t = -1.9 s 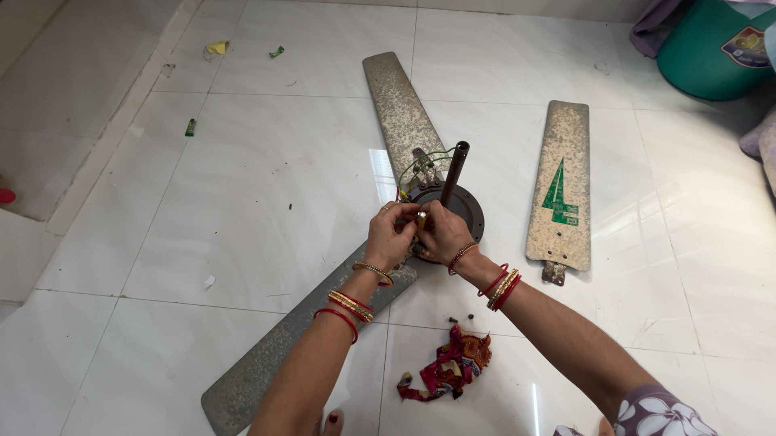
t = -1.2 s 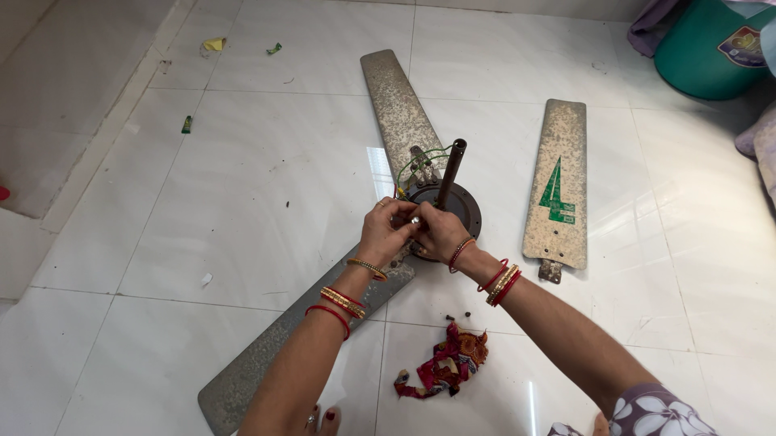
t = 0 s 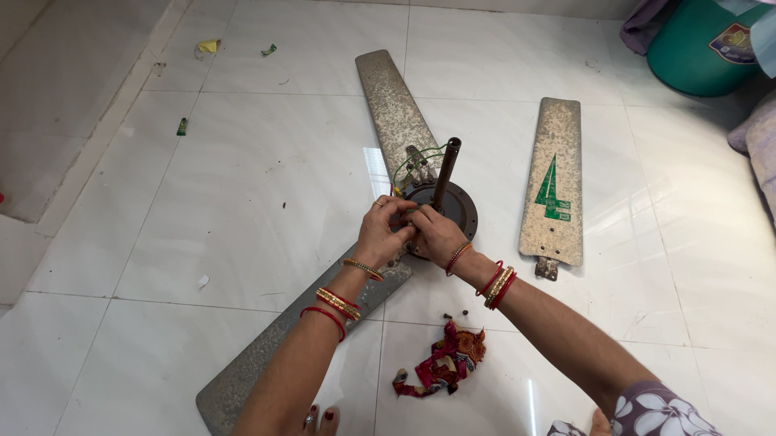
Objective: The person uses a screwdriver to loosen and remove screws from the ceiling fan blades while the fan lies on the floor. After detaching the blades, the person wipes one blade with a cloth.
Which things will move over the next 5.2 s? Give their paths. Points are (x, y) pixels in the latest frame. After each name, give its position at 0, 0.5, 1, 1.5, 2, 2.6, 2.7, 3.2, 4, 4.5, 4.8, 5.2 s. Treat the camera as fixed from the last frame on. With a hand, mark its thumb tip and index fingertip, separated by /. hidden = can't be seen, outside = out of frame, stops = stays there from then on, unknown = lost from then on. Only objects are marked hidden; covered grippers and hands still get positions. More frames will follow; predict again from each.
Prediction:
left hand: (413, 228)/(415, 206) (415, 230)/(414, 206) (415, 226)/(414, 212) (411, 224)/(413, 211) (408, 224)/(411, 210) (407, 227)/(409, 207) (404, 226)/(407, 205) (405, 227)/(407, 206) (406, 239)/(409, 200) (404, 238)/(401, 198) stops
right hand: (413, 236)/(408, 218) (414, 238)/(407, 222) (417, 228)/(409, 214) (416, 226)/(408, 218) (414, 228)/(402, 217) (414, 230)/(400, 217) (408, 237)/(396, 220) (410, 234)/(400, 221) (408, 233)/(397, 221) (403, 238)/(395, 228) (405, 230)/(393, 224) (400, 232)/(391, 223)

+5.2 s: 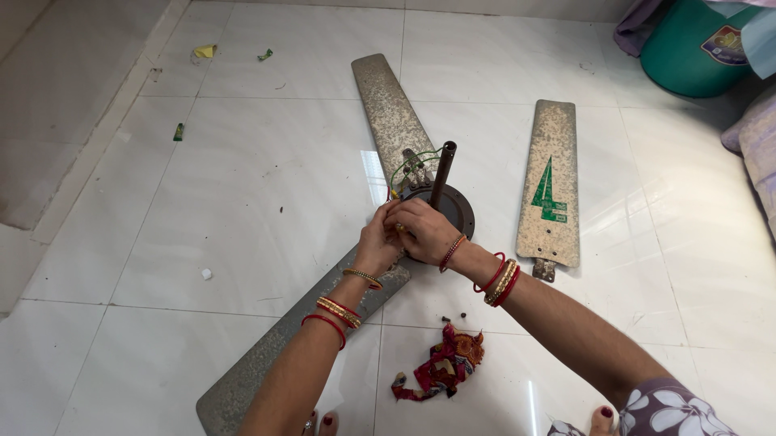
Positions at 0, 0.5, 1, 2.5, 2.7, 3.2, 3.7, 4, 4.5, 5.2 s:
yellow-handled screwdriver: (399, 229) hidden hidden hidden hidden (413, 221) (394, 227) (379, 223) (387, 228) (386, 230)
left hand: (400, 239)/(398, 204) (407, 240)/(402, 206) (407, 239)/(404, 208) (407, 236)/(408, 208) (418, 237)/(416, 219) (418, 232)/(418, 221) (406, 243)/(404, 239) (387, 238)/(388, 232) (392, 245)/(393, 238) (394, 246)/(396, 239)
right hand: (399, 234)/(390, 225) (400, 239)/(397, 231) (403, 232)/(393, 225) (409, 237)/(411, 221) (419, 235)/(410, 223) (417, 218)/(412, 207) (406, 235)/(390, 217) (407, 242)/(411, 237) (405, 247)/(406, 236) (410, 247)/(407, 242)

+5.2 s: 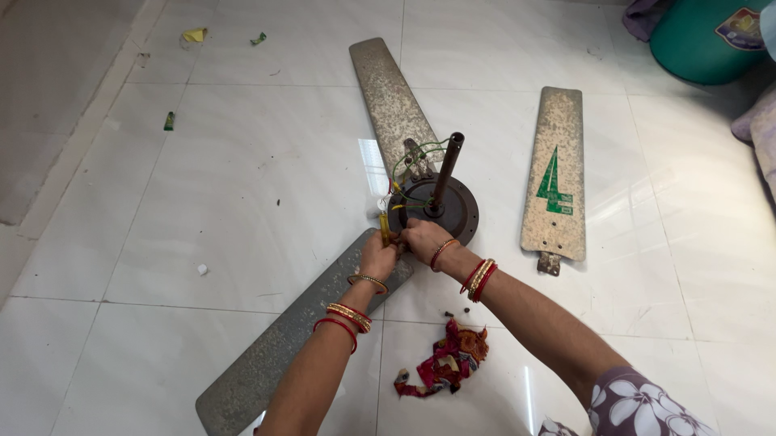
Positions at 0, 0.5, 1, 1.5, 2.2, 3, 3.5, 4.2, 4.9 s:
yellow-handled screwdriver: (384, 228) (389, 225) (398, 214) (396, 214) (398, 214) (394, 223) stops
small dark screw: (401, 241) (404, 374) stops
left hand: (392, 244)/(394, 237) (401, 246)/(402, 238) (397, 236)/(396, 216) (393, 239)/(392, 225) (395, 236)/(395, 229) (393, 225)/(389, 200) stops
right hand: (409, 245)/(405, 241) (426, 275)/(426, 271) (401, 220)/(403, 207) (398, 211)/(398, 199) (401, 212)/(403, 198) (401, 215)/(383, 202) (388, 221)/(372, 206) (391, 214)/(380, 211) (393, 219)/(374, 207)

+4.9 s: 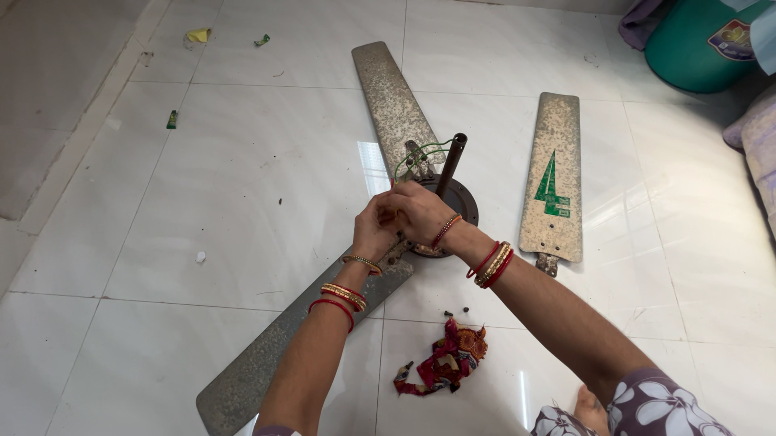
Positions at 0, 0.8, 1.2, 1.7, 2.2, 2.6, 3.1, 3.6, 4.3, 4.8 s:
yellow-handled screwdriver: (395, 219) hidden hidden (392, 219) (364, 215) (372, 215) (372, 215) (371, 214) (374, 215) (415, 246)
small dark screw: hidden hidden hidden hidden hidden hidden hidden hidden (391, 222) (445, 307)
left hand: (400, 219)/(396, 194) (397, 219)/(393, 196) (402, 221)/(397, 198) (392, 225)/(392, 213) (379, 227)/(381, 221) (384, 230)/(386, 225) (386, 229)/(387, 226) (386, 229)/(388, 224) (388, 229)/(390, 224) (414, 263)/(415, 262)
right hand: (399, 217)/(380, 205) (388, 219)/(384, 203) (392, 217)/(382, 206) (401, 219)/(376, 202) (402, 231)/(406, 229) (397, 235)/(397, 231) (398, 236)/(397, 228) (398, 238)/(389, 224) (395, 220)/(389, 216) (443, 282)/(439, 279)

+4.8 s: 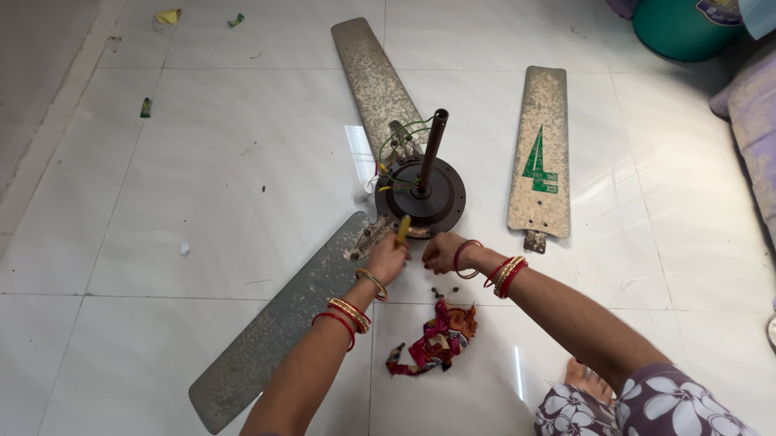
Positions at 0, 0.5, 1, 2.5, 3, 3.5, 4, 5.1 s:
yellow-handled screwdriver: (403, 230) (370, 217) (348, 129) (530, 234) (464, 188) (375, 197) (391, 214) (407, 216)
dusty grey fan blade: (285, 325) (286, 330) (263, 235) (546, 157) stops
ceiling fan motor with downrod and blade: (424, 197) (424, 197) (424, 197) (424, 197) (424, 197) (423, 202) (430, 205) (443, 202)
left hand: (402, 247)/(404, 246) (369, 231)/(365, 217) (347, 149)/(337, 138) (524, 244)/(522, 240) (466, 200)/(471, 198) (383, 205)/(379, 200) (401, 233)/(406, 234) (401, 230)/(402, 220)
right hand: (431, 265)/(427, 263) (400, 255)/(398, 247) (380, 179)/(372, 176) (562, 230)/(556, 225) (517, 218)/(511, 204) (418, 169)/(425, 158) (430, 177)/(433, 168) (452, 166)/(448, 151)

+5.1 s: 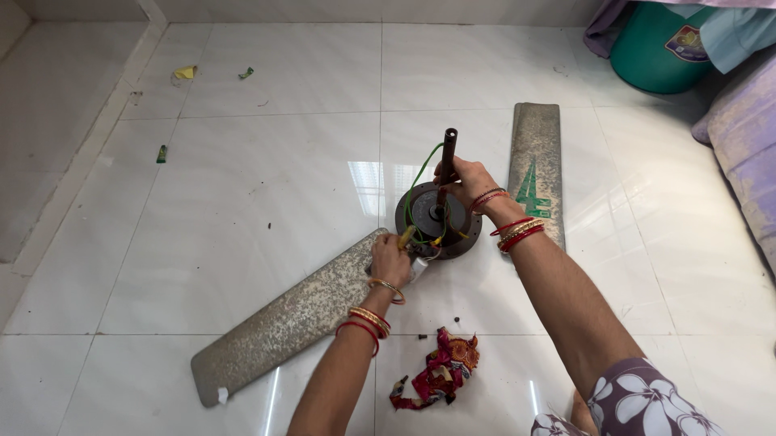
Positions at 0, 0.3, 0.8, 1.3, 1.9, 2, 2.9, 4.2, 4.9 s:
yellow-handled screwdriver: (405, 237) (399, 241) (402, 246) (431, 242) (451, 223) (446, 219) (428, 233) stops
left hand: (400, 250)/(400, 241) (385, 254)/(389, 242) (389, 257)/(393, 246) (428, 258)/(427, 252) (407, 224)/(401, 199) (396, 220)/(392, 202) (415, 259)/(419, 239) (425, 243)/(424, 241) (432, 236)/(434, 233)
right hand: (445, 187)/(440, 173) (446, 188)/(442, 174) (444, 186)/(445, 169) (431, 247)/(432, 230) (460, 218)/(458, 205) (450, 215)/(449, 203) (433, 231)/(426, 217) (426, 234)/(415, 226) (432, 228)/(419, 221)

